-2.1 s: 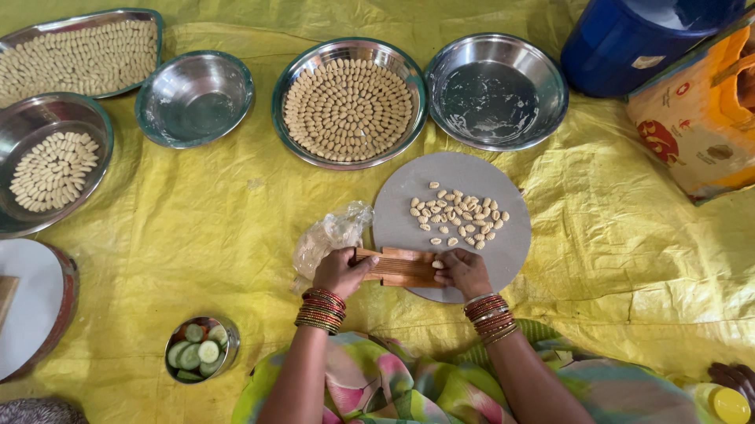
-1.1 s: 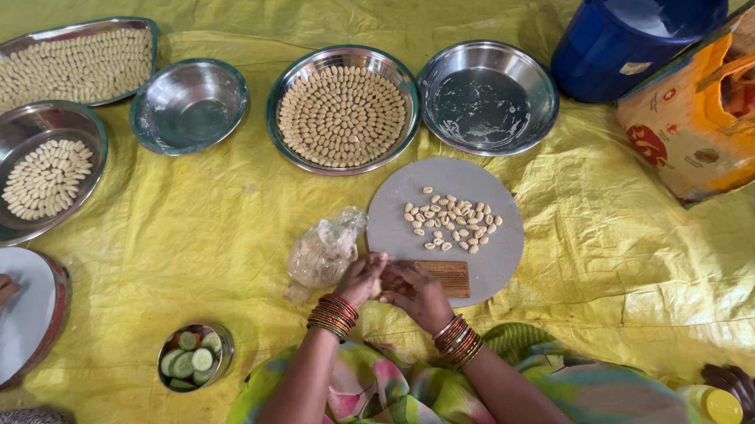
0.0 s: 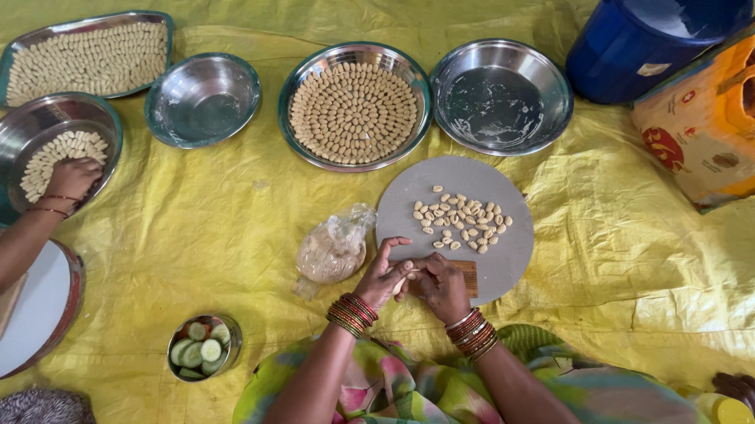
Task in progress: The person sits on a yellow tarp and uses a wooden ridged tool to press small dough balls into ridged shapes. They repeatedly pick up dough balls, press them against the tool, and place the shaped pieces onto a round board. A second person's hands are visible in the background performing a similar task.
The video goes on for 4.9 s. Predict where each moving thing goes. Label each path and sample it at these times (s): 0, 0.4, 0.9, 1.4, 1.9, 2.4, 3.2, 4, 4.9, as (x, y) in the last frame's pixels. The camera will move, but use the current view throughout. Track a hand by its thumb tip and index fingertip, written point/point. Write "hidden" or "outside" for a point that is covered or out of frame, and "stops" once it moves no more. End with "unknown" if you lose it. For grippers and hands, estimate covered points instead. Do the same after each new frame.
ridged wooden shaping tool: (429, 279) (429, 279) (429, 279) (429, 279) (429, 279) (429, 279) (429, 279) (429, 279) (406, 266)
small dough piece: (412, 274) (436, 254) (438, 252) (426, 261) (411, 274) (413, 274) (431, 255) (436, 253) (412, 265)
pale dough lump: (402, 284) (382, 280) hidden hidden hidden hidden hidden hidden hidden
left hand: (411, 265)/(408, 246) (387, 261)/(380, 230) (372, 248)/(371, 253) (394, 259)/(393, 268) (408, 266)/(407, 275) (407, 270)/(403, 275) (366, 255)/(370, 255) (384, 263)/(374, 255) (393, 250)/(375, 263)
right hand: (415, 274)/(412, 268) (438, 256)/(442, 245) (441, 253)/(434, 254) (433, 256)/(426, 255) (413, 277)/(408, 264) (414, 279)/(417, 267) (442, 259)/(430, 249) (438, 255)/(429, 259) (417, 265)/(412, 261)

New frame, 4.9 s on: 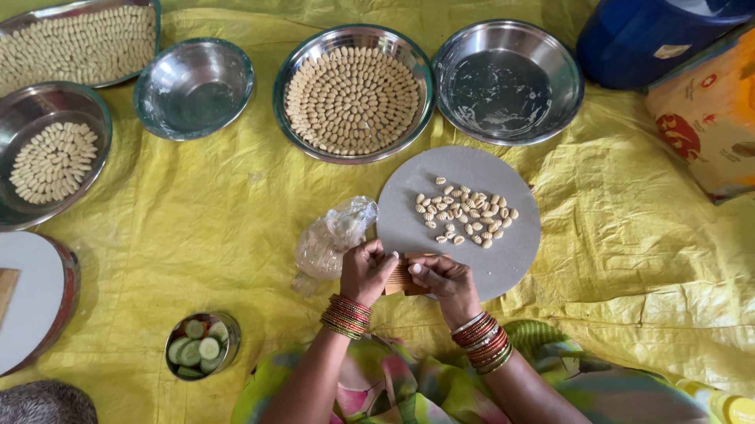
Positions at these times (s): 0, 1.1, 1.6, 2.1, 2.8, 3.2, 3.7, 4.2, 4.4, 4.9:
small dough piece: (413, 269) (414, 270) (417, 268) (422, 269) (416, 270) (412, 275) (447, 240) stops
left hand: (394, 253)/(374, 267) (389, 255)/(373, 267) (387, 256)/(372, 266) (391, 258)/(376, 268) (384, 256)/(365, 266) (377, 254)/(356, 265) (374, 263)/(358, 267) (399, 253)/(404, 252) (403, 256)/(412, 243) (414, 261)/(421, 258)
right hand: (418, 268)/(414, 264) (418, 271)/(417, 262) (425, 270)/(423, 262) (425, 269)/(428, 268) (418, 272)/(417, 261) (415, 277)/(417, 265) (451, 250)/(451, 236) (396, 292)/(401, 260) (400, 291)/(402, 267) (419, 274)/(414, 269)

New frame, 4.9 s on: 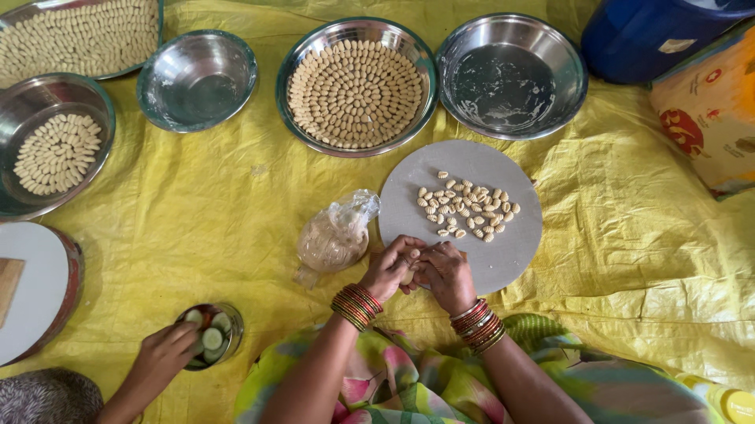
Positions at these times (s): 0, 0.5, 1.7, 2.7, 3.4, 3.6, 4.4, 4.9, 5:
ridged wooden shaping tool: (419, 266) (419, 266) (419, 266) (419, 268) (414, 267) (414, 262) (410, 253) stops
small dough piece: hidden hidden (447, 240) (443, 242) (436, 251) (442, 246) (427, 251) (417, 256) (417, 257)
left hand: (417, 252)/(424, 250) (414, 254)/(407, 238) (384, 251)/(377, 249) (383, 257)/(366, 246) (391, 253)/(377, 261) (401, 246)/(394, 246) (396, 240)/(389, 251) (396, 241)/(390, 255) (396, 241)/(388, 258)
right hand: (422, 266)/(418, 260) (434, 251)/(433, 248) (445, 242)/(439, 246) (445, 241)/(430, 242) (437, 251)/(437, 247) (443, 247)/(441, 242) (434, 252)/(430, 246) (421, 258)/(418, 251) (420, 259)/(418, 251)

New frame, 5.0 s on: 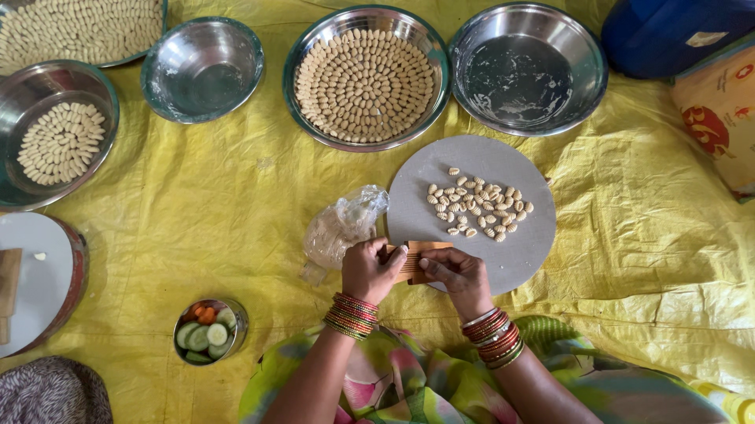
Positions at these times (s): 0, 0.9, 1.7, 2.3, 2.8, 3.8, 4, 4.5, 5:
small dough piece: (423, 263) (428, 263) (434, 262) (438, 263) (449, 260) (463, 233) stops
left hand: (403, 247)/(394, 264) (401, 248)/(393, 261) (398, 247)/(392, 256) (398, 249)/(391, 260) (394, 247)/(380, 258) (380, 253)/(363, 260) (394, 240)/(386, 258) (412, 250)/(424, 248) (422, 259)/(429, 256)
right hand: (427, 264)/(425, 256) (432, 265)/(432, 255) (444, 262)/(440, 254) (443, 264)/(442, 261) (457, 257)/(447, 255) (450, 248)/(450, 239) (406, 284)/(414, 255) (412, 284)/(411, 265) (423, 276)/(418, 267)

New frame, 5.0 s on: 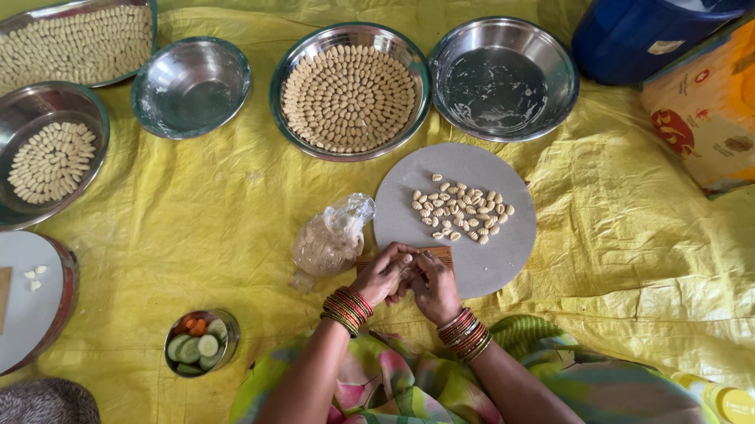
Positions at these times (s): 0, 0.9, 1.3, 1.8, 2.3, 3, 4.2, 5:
small dough piece: hidden (431, 248) (422, 250) (424, 260) (413, 258) (411, 264) (425, 250) (418, 256)
left hand: (409, 259)/(415, 256) (389, 257)/(376, 218) (387, 245)/(386, 258) (402, 257)/(395, 266) (406, 251)/(401, 268) (407, 261)/(403, 266) (366, 249)/(373, 249) (385, 237)/(375, 260)
right hand: (411, 276)/(405, 267) (438, 251)/(439, 244) (433, 252)/(423, 248) (429, 252)/(426, 251) (416, 267)/(412, 252) (408, 274)/(412, 259) (425, 252)/(425, 242) (419, 258)/(420, 255)

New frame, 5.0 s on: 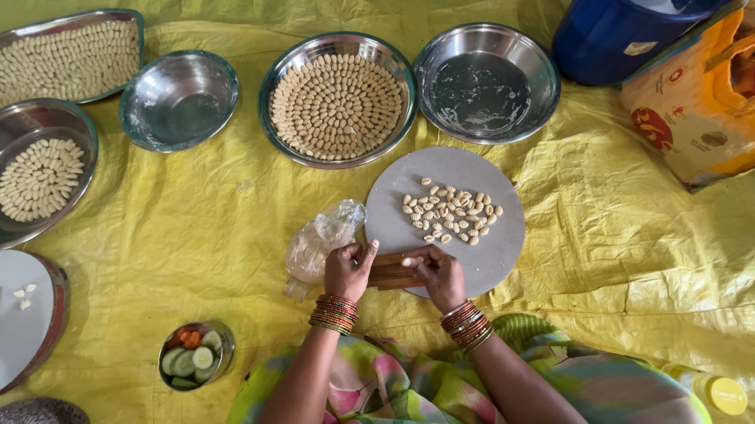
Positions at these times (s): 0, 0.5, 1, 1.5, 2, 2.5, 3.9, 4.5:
small dough piece: (408, 261) (428, 255) (415, 258) (418, 265) (421, 259) (418, 256) (407, 268) (413, 269)
left hand: (374, 244)/(366, 267) (361, 244)/(360, 251) (367, 249)/(363, 255) (367, 269)/(341, 253) (380, 267)/(358, 273) (380, 254)/(368, 268) (375, 253)/(356, 267) (376, 253)/(356, 269)
right hand: (409, 264)/(410, 260) (427, 253)/(420, 243) (416, 257)/(414, 250) (417, 265)/(416, 258) (423, 259)/(420, 259) (423, 257)/(418, 254) (412, 269)/(412, 262) (420, 267)/(419, 262)

